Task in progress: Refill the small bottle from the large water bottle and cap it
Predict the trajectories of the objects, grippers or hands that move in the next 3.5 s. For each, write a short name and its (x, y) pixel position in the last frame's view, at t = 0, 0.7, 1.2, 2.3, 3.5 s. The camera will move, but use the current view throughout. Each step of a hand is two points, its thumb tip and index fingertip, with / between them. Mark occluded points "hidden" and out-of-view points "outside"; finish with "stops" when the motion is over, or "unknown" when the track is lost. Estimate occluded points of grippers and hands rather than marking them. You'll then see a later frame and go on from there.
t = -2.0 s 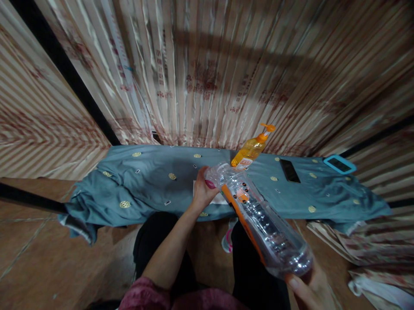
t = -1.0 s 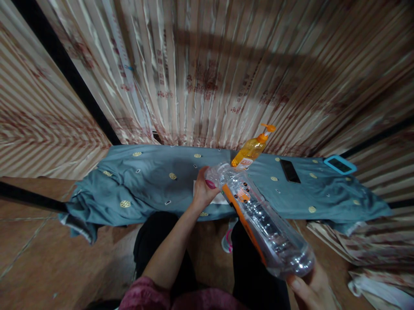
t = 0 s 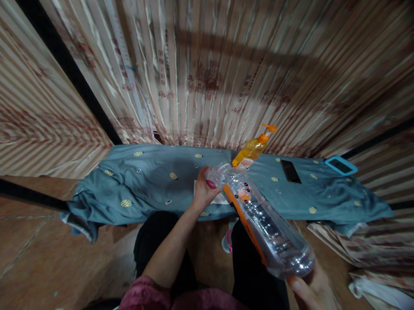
right hand: (284, 268)/(278, 239) (284, 268)/(278, 240) (280, 267)/(276, 238) (283, 266)/(278, 238) (288, 260)/(281, 238)

